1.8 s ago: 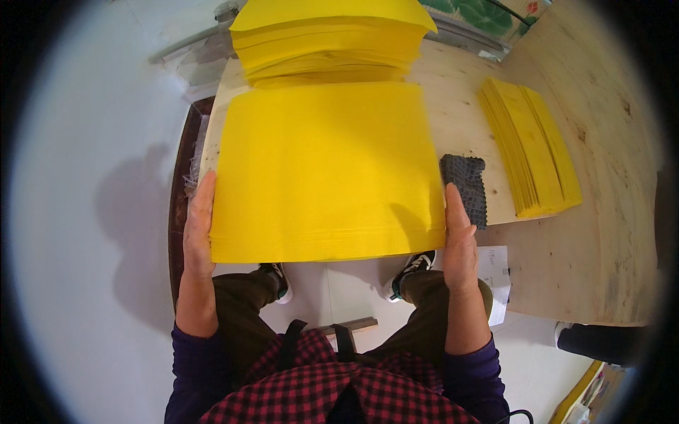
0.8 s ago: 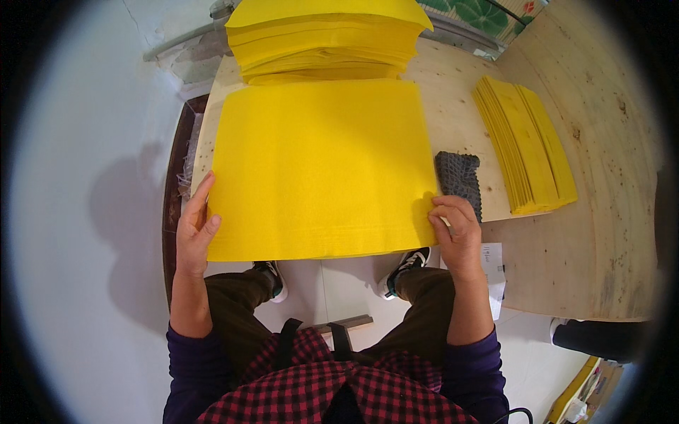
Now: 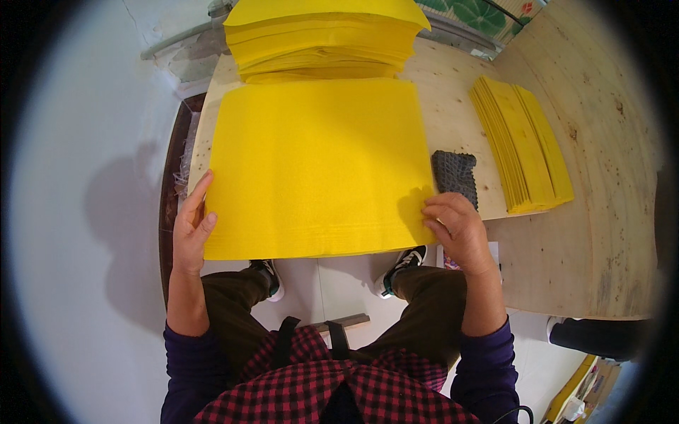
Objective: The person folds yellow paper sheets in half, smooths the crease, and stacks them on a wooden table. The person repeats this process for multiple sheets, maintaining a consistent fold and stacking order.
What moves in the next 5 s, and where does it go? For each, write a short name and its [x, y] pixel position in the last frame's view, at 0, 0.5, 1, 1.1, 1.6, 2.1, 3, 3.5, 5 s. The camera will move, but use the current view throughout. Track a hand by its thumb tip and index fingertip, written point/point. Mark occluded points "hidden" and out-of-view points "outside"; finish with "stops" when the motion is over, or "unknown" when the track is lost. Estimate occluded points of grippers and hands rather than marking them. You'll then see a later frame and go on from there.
right hand: [430, 222]/[431, 212] [431, 217]/[432, 212] [433, 222]/[434, 215] [435, 223]/[436, 213] [464, 175]/[446, 161] [453, 174]/[436, 162] [445, 179]/[428, 164] [465, 182]/[446, 169] [425, 189]/[422, 176]

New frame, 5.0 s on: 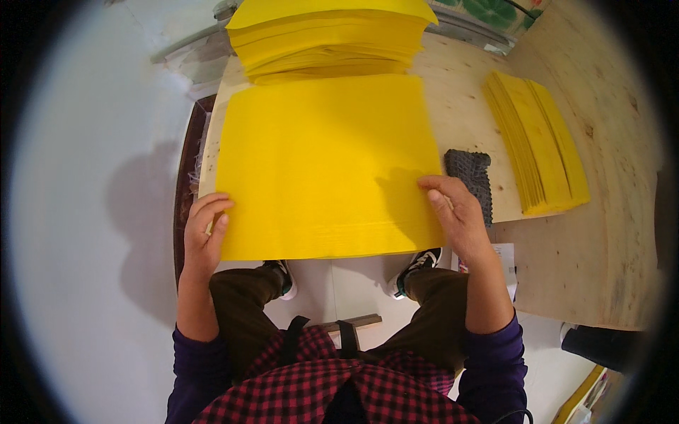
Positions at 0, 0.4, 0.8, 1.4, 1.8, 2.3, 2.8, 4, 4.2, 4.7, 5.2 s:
left hand: [225, 215]/[229, 204] [216, 212]/[222, 203] [206, 209]/[217, 202] [215, 214]/[221, 204] [219, 219]/[216, 205] [312, 212]/[328, 193] [412, 219]/[430, 208] [415, 223]/[429, 212] [415, 224]/[431, 212] [417, 250]/[436, 212] [416, 247]/[437, 213]
right hand: [435, 190]/[433, 177] [441, 187]/[436, 177] [440, 182]/[436, 175] [437, 184]/[433, 175] [444, 191]/[441, 176] [441, 241]/[450, 216] [419, 245]/[428, 218] [430, 243]/[431, 217] [430, 241]/[431, 215] [433, 228]/[433, 210] [433, 228]/[434, 209]

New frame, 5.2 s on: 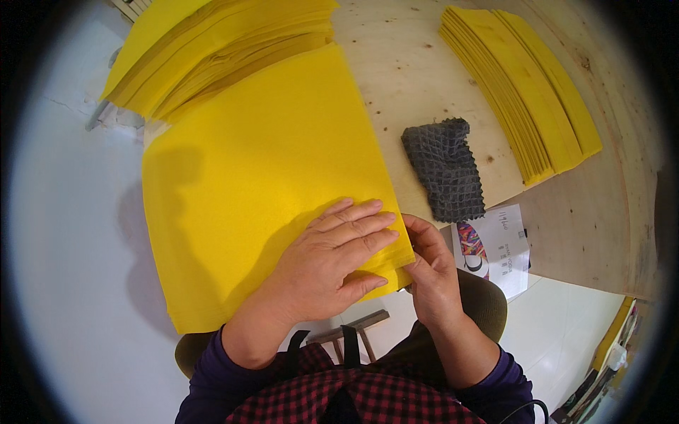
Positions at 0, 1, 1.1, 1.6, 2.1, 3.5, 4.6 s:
left hand: [379, 282]/[397, 235] [379, 285]/[396, 236] [377, 283]/[396, 236] [371, 268]/[395, 223] [370, 267]/[385, 207] [354, 241]/[392, 215] [362, 272]/[388, 194]
right hand: [398, 250]/[401, 217] [399, 250]/[397, 219] [397, 250]/[398, 218] [396, 249]/[415, 207] [399, 235]/[397, 223] [403, 246]/[402, 232] [392, 229]/[396, 225]

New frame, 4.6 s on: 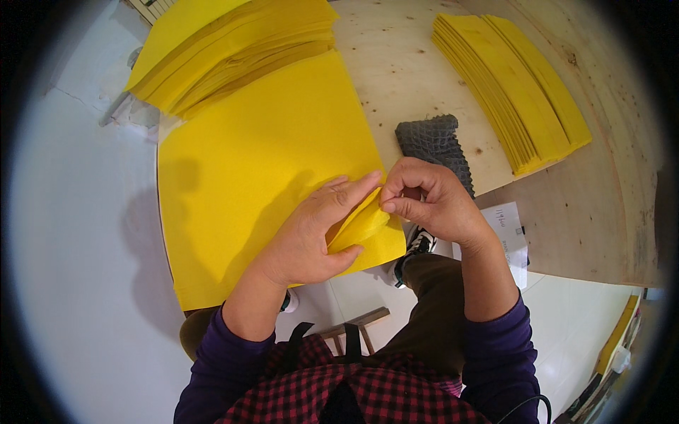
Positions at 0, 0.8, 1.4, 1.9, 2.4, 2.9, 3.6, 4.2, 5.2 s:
left hand: [358, 247]/[378, 172] [346, 222]/[363, 170] [353, 249]/[367, 173] [344, 232]/[354, 163] [344, 228]/[355, 160] [344, 237]/[356, 165] [353, 256]/[367, 172] [339, 232]/[347, 161] [341, 234]/[353, 165]
right hand: [384, 206]/[388, 203] [392, 230]/[391, 219] [384, 218]/[391, 210] [404, 223]/[404, 210] [394, 233]/[396, 224] [389, 224]/[393, 217] [383, 218]/[390, 211] [397, 239]/[394, 224] [393, 242]/[393, 235]

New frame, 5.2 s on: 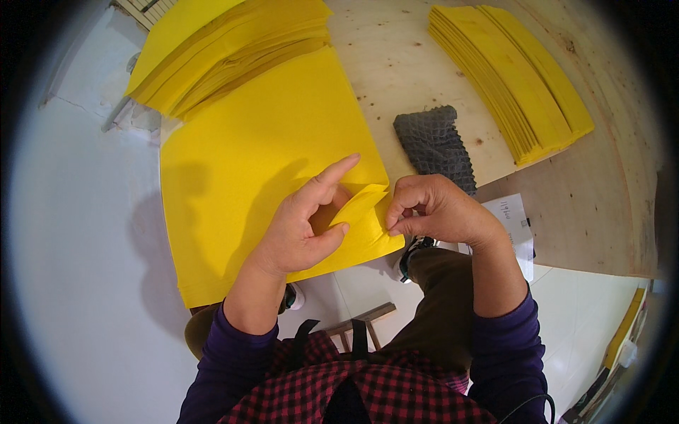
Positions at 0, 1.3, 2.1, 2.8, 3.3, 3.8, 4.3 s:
left hand: [340, 228]/[350, 159] [340, 233]/[353, 163] [339, 231]/[352, 162] [339, 230]/[350, 161] [340, 230]/[354, 161] [343, 234]/[356, 161] [354, 260]/[366, 171]
right hand: [394, 235]/[393, 227] [400, 222]/[398, 209] [433, 162]/[439, 157] [408, 229]/[405, 213] [391, 227]/[395, 219] [386, 223]/[392, 216] [382, 216]/[388, 208]

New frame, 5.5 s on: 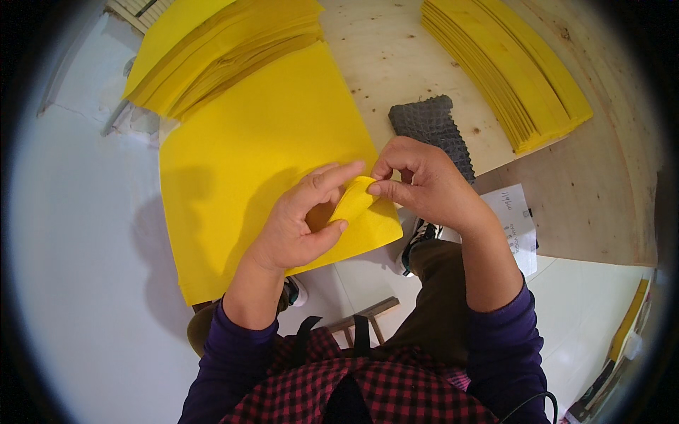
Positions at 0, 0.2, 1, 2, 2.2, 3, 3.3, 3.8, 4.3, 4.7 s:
stack of flat yellow paper sheets: [272, 167] [270, 170] [255, 176] stops
left hand: [339, 227]/[358, 172] [337, 222]/[362, 207] [351, 228]/[367, 207] [347, 229]/[368, 187] [346, 224]/[368, 178] [353, 239]/[370, 174] [347, 225]/[370, 165] [341, 222]/[364, 168] [342, 223]/[364, 170] [353, 242]/[367, 168]
right hand: [373, 192]/[381, 180] [373, 188]/[381, 181] [392, 212]/[396, 208] [388, 208]/[393, 202] [388, 200]/[391, 192] [387, 207]/[391, 201] [396, 206]/[397, 196] [397, 221]/[397, 214] [393, 216]/[396, 212] [385, 201]/[389, 196]

